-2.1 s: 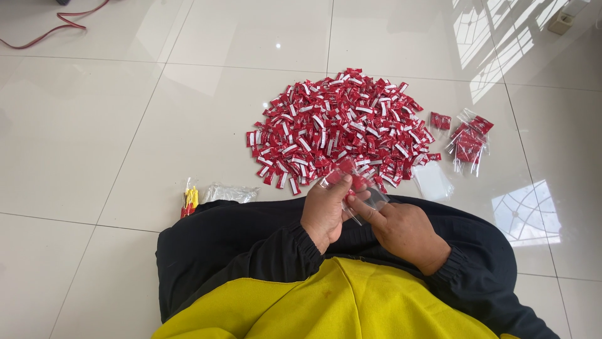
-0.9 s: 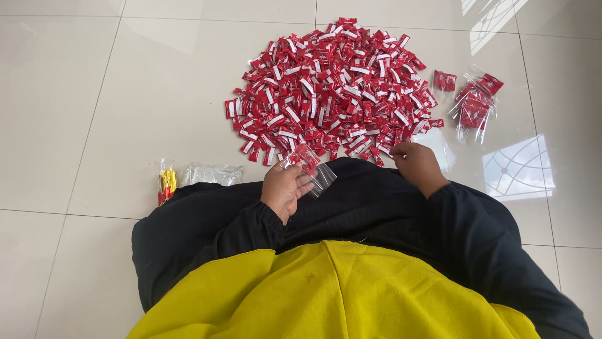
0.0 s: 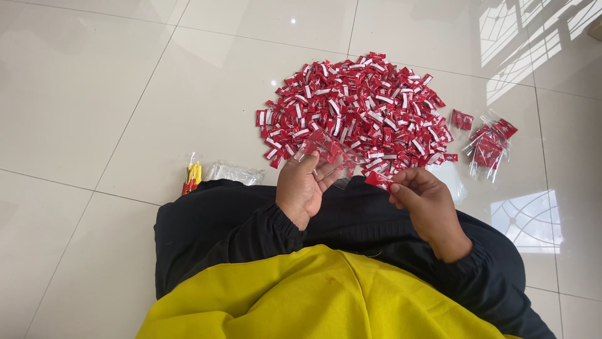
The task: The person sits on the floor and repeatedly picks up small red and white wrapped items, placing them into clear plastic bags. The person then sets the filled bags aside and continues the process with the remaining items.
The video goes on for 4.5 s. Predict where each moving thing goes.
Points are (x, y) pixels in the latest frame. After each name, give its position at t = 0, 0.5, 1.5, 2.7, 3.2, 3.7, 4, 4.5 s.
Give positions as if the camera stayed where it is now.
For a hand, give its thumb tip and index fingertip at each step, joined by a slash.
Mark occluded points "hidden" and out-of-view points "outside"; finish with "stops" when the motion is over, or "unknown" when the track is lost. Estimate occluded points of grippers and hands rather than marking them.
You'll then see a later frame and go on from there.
clear plastic bag with red packets: (329, 156) (339, 157) (339, 156) (343, 155) (353, 164) (361, 169) (365, 176) (367, 177)
small red and white packet: (379, 181) (384, 182) (370, 182) (363, 189) (363, 187) (361, 184) (362, 187) (363, 193)
left hand: (317, 152)/(318, 145) (326, 151)/(329, 144) (332, 149)/(332, 140) (335, 148)/(337, 140) (342, 159)/(345, 150) (355, 166)/(354, 151) (363, 176)/(364, 159) (364, 177)/(363, 160)
right hand: (393, 186)/(393, 179) (397, 188)/(396, 180) (379, 188)/(378, 181) (380, 195)/(375, 188) (389, 199)/(377, 181) (390, 212)/(368, 191) (389, 212)/(365, 191) (393, 212)/(372, 185)

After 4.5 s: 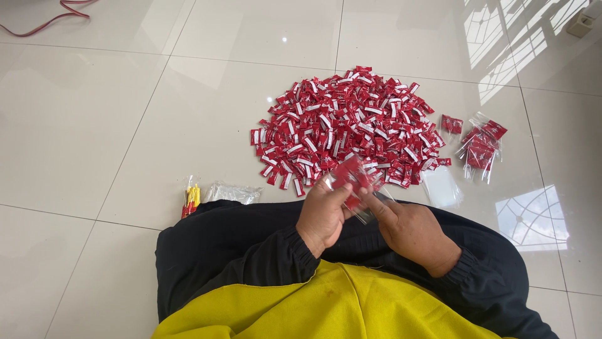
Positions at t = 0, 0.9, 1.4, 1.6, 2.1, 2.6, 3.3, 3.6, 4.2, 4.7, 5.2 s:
clear plastic bag with red packets: (356, 185) (355, 189) (330, 184) (348, 205) (448, 170) (460, 135) stops
clear plastic bag: hidden hidden hidden hidden (434, 187) (434, 187) (434, 193) (427, 189) (327, 189) (313, 197) (309, 195)
left hand: (350, 185)/(349, 168) (353, 188)/(353, 170) (329, 184)/(328, 170) (347, 200)/(350, 188) (301, 187)/(302, 185) (290, 192)/(293, 194) (291, 197)/(294, 197) (311, 193)/(311, 190) (325, 191)/(325, 185) (303, 173)/(303, 177) (298, 169)/(300, 173)
right hand: (383, 217)/(359, 193) (386, 215)/(373, 197) (385, 215)/(371, 199) (372, 206)/(370, 193) (463, 177)/(462, 169) (437, 194)/(445, 191) (442, 198)/(444, 197) (426, 178)/(423, 173) (335, 207)/(338, 193) (344, 214)/(339, 198) (346, 220)/(328, 212)

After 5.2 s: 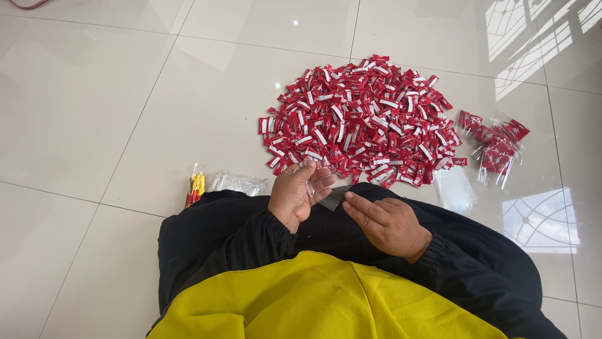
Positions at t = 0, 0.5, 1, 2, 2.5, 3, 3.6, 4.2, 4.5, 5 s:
clear plastic bag: (325, 188) (327, 187) (334, 181) (336, 176) (337, 184) (293, 182) (301, 190) (337, 179) (357, 185) (325, 163)
small red and white packet: hidden hidden hidden hidden hidden hidden hidden (403, 162) (376, 176) (367, 185)
left hand: (314, 160)/(316, 165) (317, 162)/(320, 166) (316, 154)/(331, 151) (325, 159)/(338, 155) (319, 160)/(333, 163) (271, 167)/(288, 170) (280, 173)/(296, 176) (316, 139)/(337, 147) (342, 154)/(363, 164) (297, 146)/(321, 146)
right hand: (361, 216)/(344, 207) (360, 205)/(345, 198) (351, 203)/(335, 187) (349, 199)/(335, 171) (341, 203)/(322, 179) (382, 182)/(372, 180) (420, 181)/(425, 175) (405, 169)/(408, 156) (371, 188)/(372, 178) (381, 193)/(383, 186)

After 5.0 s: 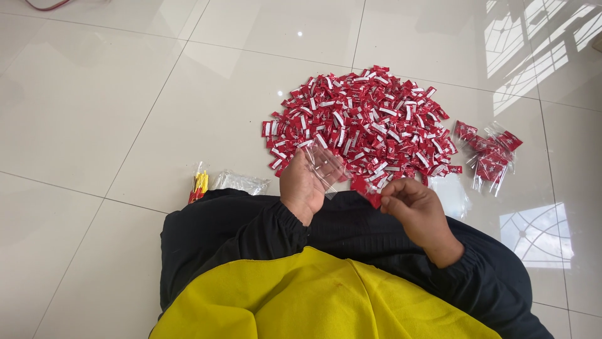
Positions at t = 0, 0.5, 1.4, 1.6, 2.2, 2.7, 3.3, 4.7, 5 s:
clear plastic bag: (326, 169) (325, 171) (337, 180) (342, 180) (327, 194) (327, 195) (328, 194) (336, 180) (333, 176)
small red and white packet: (367, 191) (356, 195) (341, 185) (343, 178) (322, 183) (323, 185) (324, 184) (328, 166) (325, 162)
small red and white packet: hidden hidden hidden hidden hidden hidden (390, 191) (343, 193) (338, 188)
left hand: (301, 151)/(323, 152) (299, 152)/(321, 154) (310, 160)/(331, 161) (316, 162)/(334, 164) (306, 172)/(322, 180) (304, 173)/(321, 178) (304, 171)/(322, 176) (310, 165)/(324, 160) (306, 158)/(322, 155)
right hand: (379, 199)/(382, 192) (371, 202)/(369, 197) (363, 213)/(346, 199) (364, 214)/(343, 191) (377, 209)/(365, 201) (405, 196)/(405, 193) (392, 192)/(389, 182) (353, 199)/(360, 196) (360, 205)/(354, 189)

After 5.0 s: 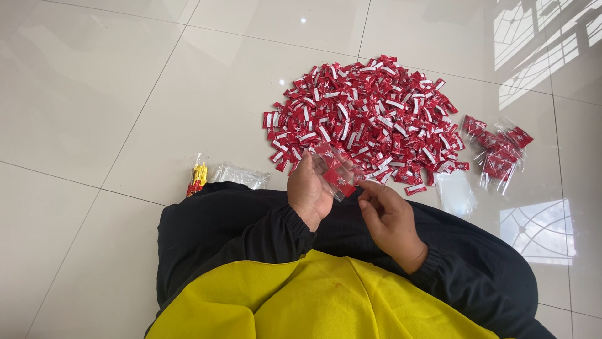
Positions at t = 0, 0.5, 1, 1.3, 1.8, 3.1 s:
clear plastic bag: (336, 170) (350, 181) (351, 182) (350, 182) (349, 180) (349, 185)
left hand: (308, 152)/(324, 148) (330, 158)/(341, 155) (333, 163)/(347, 159) (338, 169)/(344, 166) (336, 167)/(340, 161) (338, 172)/(345, 167)
right hand: (362, 201)/(357, 184) (366, 208)/(341, 186) (374, 207)/(359, 187) (370, 209)/(361, 191) (369, 210)/(351, 183) (375, 212)/(358, 187)

